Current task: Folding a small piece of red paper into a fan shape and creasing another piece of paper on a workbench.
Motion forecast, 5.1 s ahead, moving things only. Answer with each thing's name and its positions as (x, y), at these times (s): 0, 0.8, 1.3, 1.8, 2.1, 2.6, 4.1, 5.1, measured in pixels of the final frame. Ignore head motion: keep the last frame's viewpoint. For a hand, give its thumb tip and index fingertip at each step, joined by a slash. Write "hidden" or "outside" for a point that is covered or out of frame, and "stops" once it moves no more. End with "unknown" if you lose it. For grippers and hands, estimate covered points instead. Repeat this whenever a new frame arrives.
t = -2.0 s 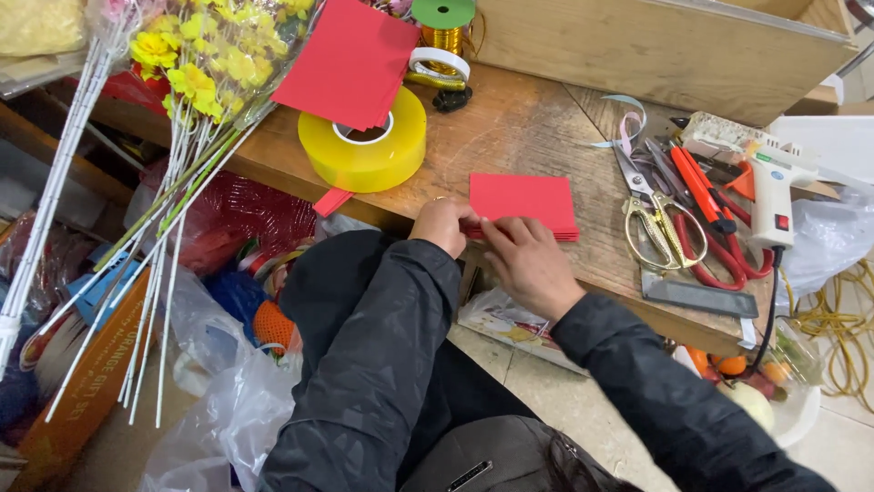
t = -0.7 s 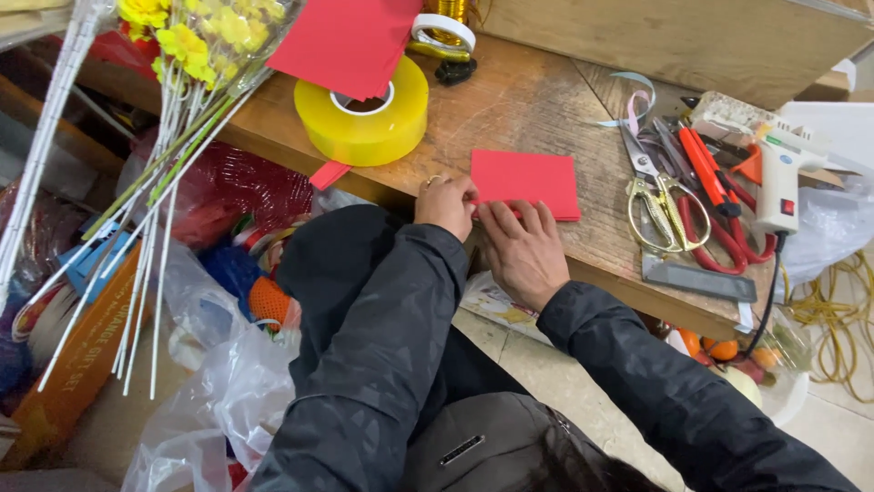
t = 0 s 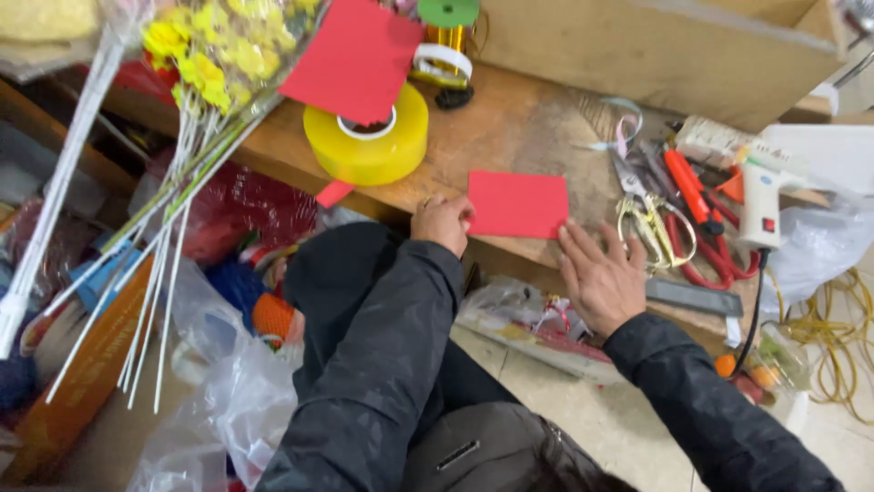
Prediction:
small pleated red paper: (518, 205) (518, 208) (533, 226) (504, 172) (500, 189) (503, 189) stops
left hand: (468, 223)/(472, 216) (482, 277)/(487, 223) (490, 262)/(490, 266) (498, 222)/(490, 171) (495, 218)/(495, 211) (486, 205)/(489, 213) (464, 220)/(473, 205) (487, 251)/(502, 213)
right hand: (564, 260)/(560, 231) (562, 261)/(562, 231) (528, 255)/(519, 268) (544, 200)/(535, 173) (531, 224)/(522, 208) (534, 210)/(531, 201) (535, 214)/(535, 205) (533, 218)/(534, 206)

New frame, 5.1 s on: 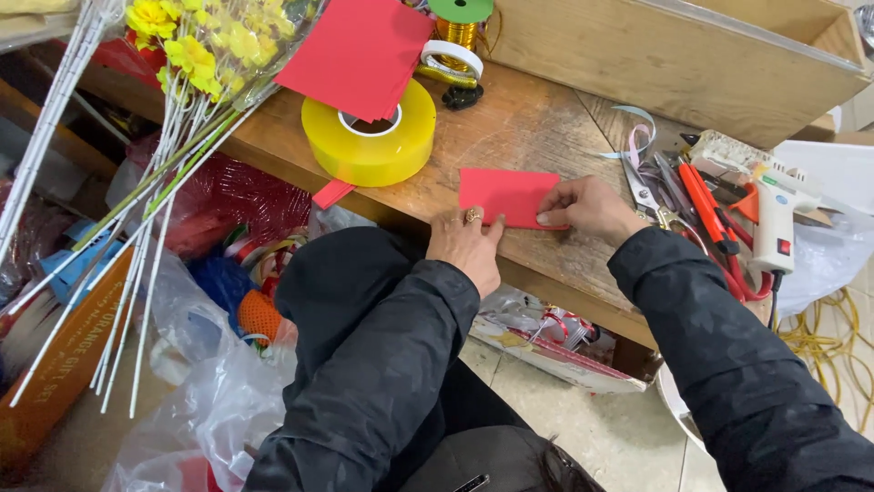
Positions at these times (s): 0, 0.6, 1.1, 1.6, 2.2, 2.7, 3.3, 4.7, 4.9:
small pleated red paper: (512, 198) (507, 196) (508, 201) (510, 204) (513, 204) (531, 193) (503, 205) stops
left hand: (488, 260)/(504, 220) (486, 267)/(497, 219) (487, 273)/(495, 217) (504, 298)/(509, 228) (478, 283)/(475, 219) (463, 257)/(455, 222) (504, 236)/(504, 222) (500, 224)/(501, 217) (500, 223)/(501, 215)
right hand: (537, 227)/(538, 214) (505, 245)/(506, 220) (548, 248)/(548, 227) (557, 253)/(554, 230) (516, 297)/(510, 283) (526, 249)/(529, 250) (555, 235)/(553, 221) (533, 218)/(530, 209) (533, 221)/(531, 212)

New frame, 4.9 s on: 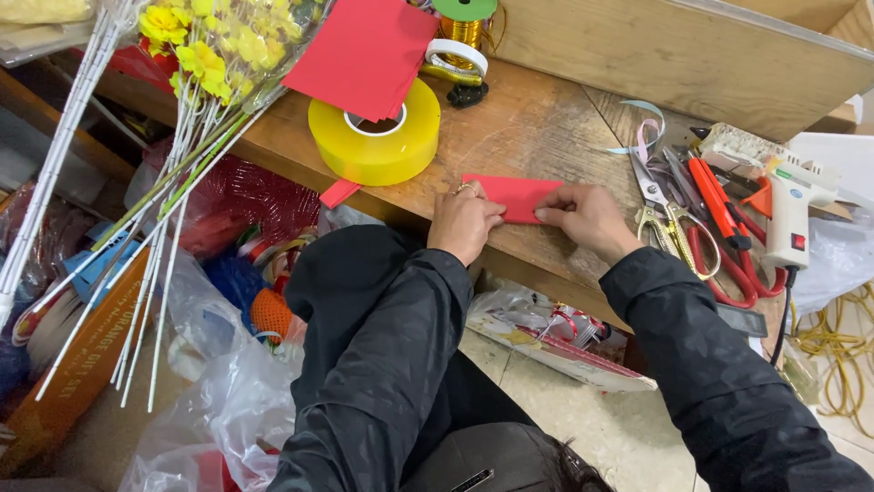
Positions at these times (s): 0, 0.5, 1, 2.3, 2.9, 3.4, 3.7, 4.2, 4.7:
left hand: (507, 219)/(508, 211) (475, 217)/(487, 208) (461, 220)/(470, 208) (463, 206)/(471, 209) (460, 215)/(468, 209) (459, 218)/(464, 212) (464, 222)/(464, 213) (510, 228)/(510, 220) (509, 232)/(511, 220)
right hand: (540, 217)/(538, 208) (540, 220)/(537, 205) (541, 221)/(534, 206) (483, 224)/(474, 216) (479, 234)/(470, 223) (471, 239)/(472, 215) (536, 223)/(530, 211) (555, 222)/(549, 208) (552, 225)/(546, 212)

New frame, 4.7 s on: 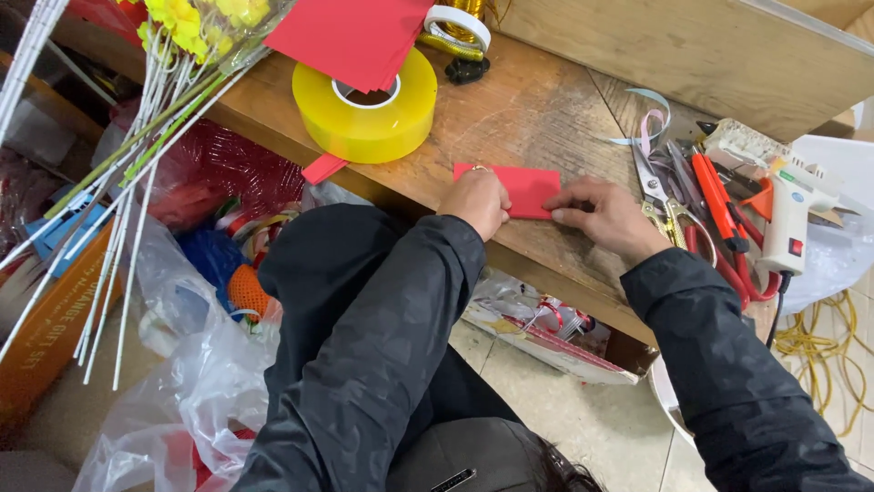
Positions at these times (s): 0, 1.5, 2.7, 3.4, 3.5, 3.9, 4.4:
small pleated red paper: (509, 191) (497, 202) (504, 190) (518, 197) (516, 196) (519, 213) (523, 186)
left hand: (504, 219)/(507, 208) (494, 219)/(480, 225) (482, 252)/(480, 213) (461, 238)/(461, 176) (466, 244)/(471, 184) (464, 254)/(481, 229) (506, 220)/(521, 181)
right hand: (552, 216)/(546, 202) (485, 247)/(497, 220) (552, 242)/(560, 208) (543, 276)/(545, 253) (515, 280)/(507, 271) (521, 251)/(525, 256) (564, 220)/(562, 205)

